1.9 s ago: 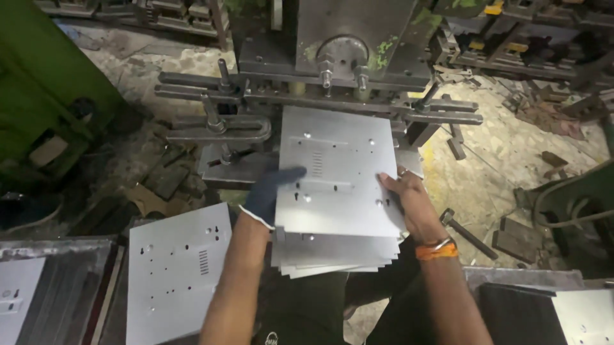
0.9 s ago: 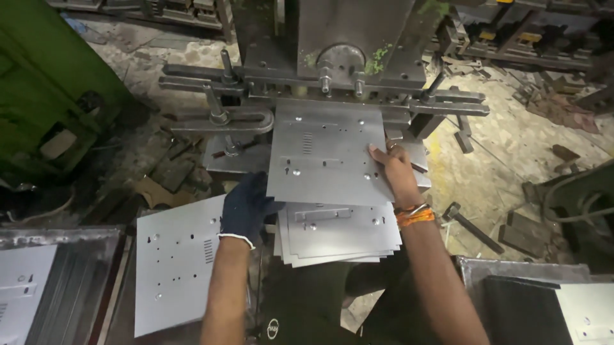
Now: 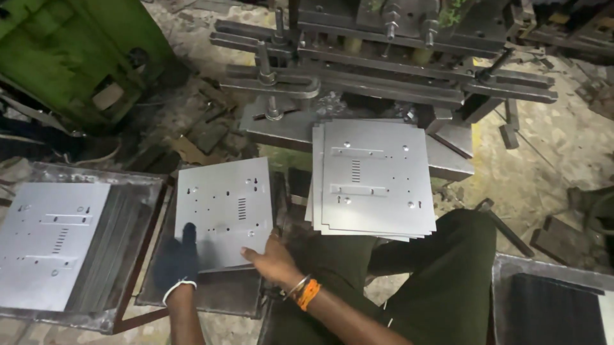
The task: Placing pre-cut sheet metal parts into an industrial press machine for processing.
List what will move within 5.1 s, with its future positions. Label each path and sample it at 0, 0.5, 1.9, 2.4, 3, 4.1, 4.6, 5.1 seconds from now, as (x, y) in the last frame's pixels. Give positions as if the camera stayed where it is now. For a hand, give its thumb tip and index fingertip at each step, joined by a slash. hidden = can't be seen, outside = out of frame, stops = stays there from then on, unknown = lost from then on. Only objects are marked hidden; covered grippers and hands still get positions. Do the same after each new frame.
perforated metal sheet: (224, 215) (226, 219) (219, 220) (210, 221) (283, 199) (369, 114) (365, 117) (365, 184)
left hand: (187, 226)/(176, 242) (228, 214)/(203, 208) (297, 175)/(291, 170) (181, 226)/(166, 247) (236, 221)/(233, 199) (320, 108)/(323, 105) (315, 109)/(319, 105) (295, 140)/(335, 140)
right hand: (243, 251)/(255, 236) (256, 259)/(261, 238) (387, 193)/(390, 183) (232, 255)/(248, 244) (343, 241)/(347, 226) (407, 123)/(406, 134) (399, 124)/(410, 126) (362, 154)/(359, 118)

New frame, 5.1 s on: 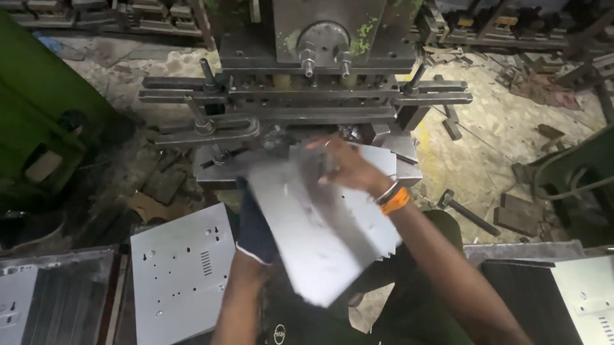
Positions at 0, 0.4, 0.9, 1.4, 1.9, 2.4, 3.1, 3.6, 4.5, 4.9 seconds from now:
perforated metal sheet: (317, 225) (321, 173) (314, 151) (312, 156) (334, 194) (319, 225) stops
perforated metal sheet: (184, 275) (184, 275) (184, 275) (184, 275) (184, 275) (181, 280) (201, 259) (316, 163) (312, 155) (302, 186)
left hand: (249, 183)/(290, 176) (292, 198)/(297, 180) (275, 150)/(282, 148) (246, 189)/(252, 178) (211, 216)/(228, 212) (133, 295)/(117, 304) (176, 285)/(165, 284) (276, 166)/(278, 161) (266, 158)/(269, 152) (238, 179)/(284, 165)
right hand: (321, 183)/(313, 148) (366, 174)/(388, 151) (370, 145)/(369, 145) (364, 150)/(367, 149) (385, 178)/(387, 165) (226, 283)/(231, 264) (270, 281)/(272, 264) (363, 150)/(365, 156) (354, 148)/(366, 156) (340, 172)/(342, 161)

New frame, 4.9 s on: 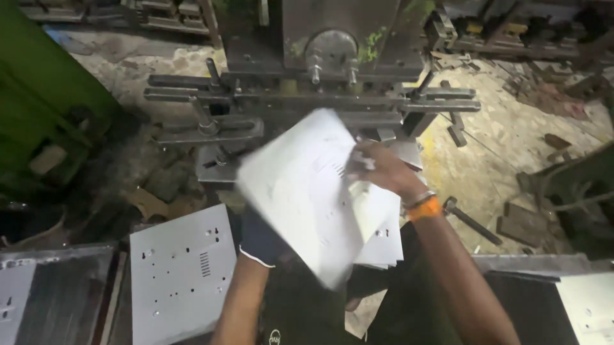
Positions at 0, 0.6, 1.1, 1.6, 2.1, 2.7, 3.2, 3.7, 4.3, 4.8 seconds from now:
perforated metal sheet: (312, 194) (337, 174) (326, 162) (320, 164) (324, 209) (327, 232) stops
perforated metal sheet: (182, 276) (182, 276) (182, 276) (182, 276) (182, 276) (183, 272) (221, 255) (329, 162) (321, 157) (320, 161)
left hand: (247, 183)/(293, 171) (296, 183)/(302, 175) (280, 154)/(286, 154) (236, 191)/(250, 181) (190, 240)/(204, 229) (139, 296)/(138, 314) (170, 283)/(168, 271) (286, 164)/(289, 162) (277, 151)/(282, 152) (271, 157)/(282, 152)
right hand: (348, 178)/(350, 168) (381, 174)/(391, 168) (371, 161)/(372, 166) (366, 161)/(368, 166) (381, 201)/(399, 181) (204, 311)/(224, 281) (286, 286)/(287, 261) (374, 162)/(374, 165) (366, 154)/(372, 160) (356, 156)/(377, 148)

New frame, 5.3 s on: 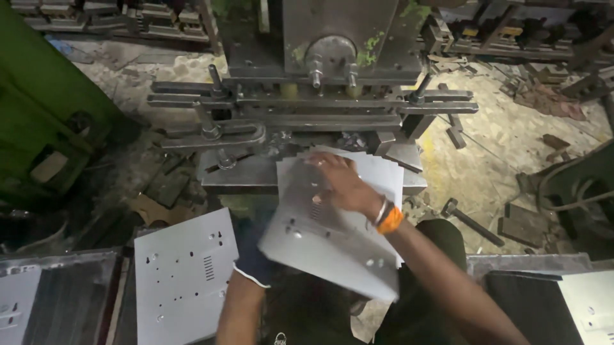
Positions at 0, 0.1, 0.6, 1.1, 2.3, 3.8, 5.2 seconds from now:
perforated metal sheet: (331, 228) (336, 215) (326, 167) (322, 162) (357, 220) (350, 231) (350, 231)
perforated metal sheet: (186, 279) (186, 279) (186, 279) (186, 279) (186, 279) (198, 274) (330, 178)
left hand: (260, 205)/(293, 202) (292, 219)/(305, 209) (284, 170)/(292, 163) (277, 163)/(281, 155) (328, 202)/(297, 191) (173, 281)/(147, 307) (291, 189)/(292, 184)
right hand: (319, 202)/(307, 167) (331, 199)/(329, 178) (370, 160)/(376, 148) (363, 160)/(365, 152) (376, 220)/(390, 211) (222, 308)/(222, 293) (381, 180)/(388, 173)

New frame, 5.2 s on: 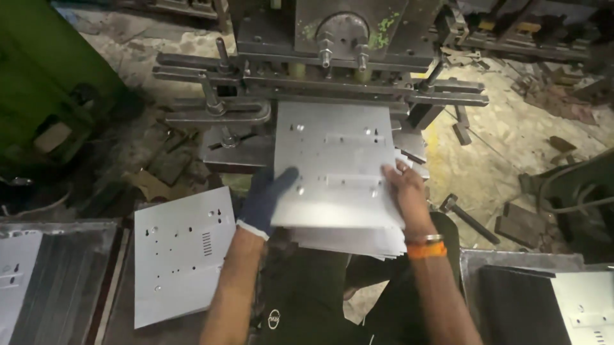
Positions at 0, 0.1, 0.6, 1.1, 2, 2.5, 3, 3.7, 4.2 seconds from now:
perforated metal sheet: (334, 166) (343, 152) (332, 144) (331, 146) (356, 188) (339, 143) (336, 151) (353, 188) (355, 227)
left hand: (294, 174)/(295, 169) (298, 151)/(301, 152) (288, 137)/(291, 142) (284, 135)/(288, 137) (321, 201)/(328, 190) (294, 149)/(300, 145) (287, 147)/(294, 139) (310, 193)/(280, 163) (230, 223)/(217, 216)
right hand: (386, 171)/(394, 165) (393, 152)/(394, 149) (378, 141)/(381, 145) (376, 141)/(378, 147) (352, 178)/(362, 142) (388, 144)/(384, 145) (384, 146)/(384, 144) (392, 200)/(428, 177) (279, 244)/(279, 232)

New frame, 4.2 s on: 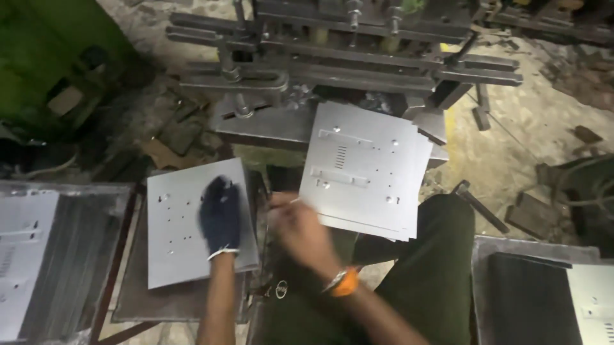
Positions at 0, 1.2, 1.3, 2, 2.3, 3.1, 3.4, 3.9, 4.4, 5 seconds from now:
perforated metal sheet: (200, 223) (317, 176) (352, 150) (357, 112) (357, 114) (360, 188) (371, 154) (361, 118) (355, 119) (368, 171)
left hand: (234, 191)/(221, 184) (269, 190)/(267, 166) (304, 161)/(301, 141) (304, 109)/(307, 109) (304, 109)/(308, 109) (322, 161)/(332, 159) (330, 166)/(339, 152) (311, 118)/(317, 111) (302, 113)/(307, 108) (313, 157)/(299, 134)
right hand: (283, 213)/(283, 201) (369, 211)/(376, 177) (397, 166)/(400, 155) (399, 121)/(401, 120) (401, 125)/(400, 126) (356, 155)/(357, 132) (392, 152)/(406, 134) (408, 116)/(408, 129) (398, 118)/(400, 131) (412, 163)/(427, 146)

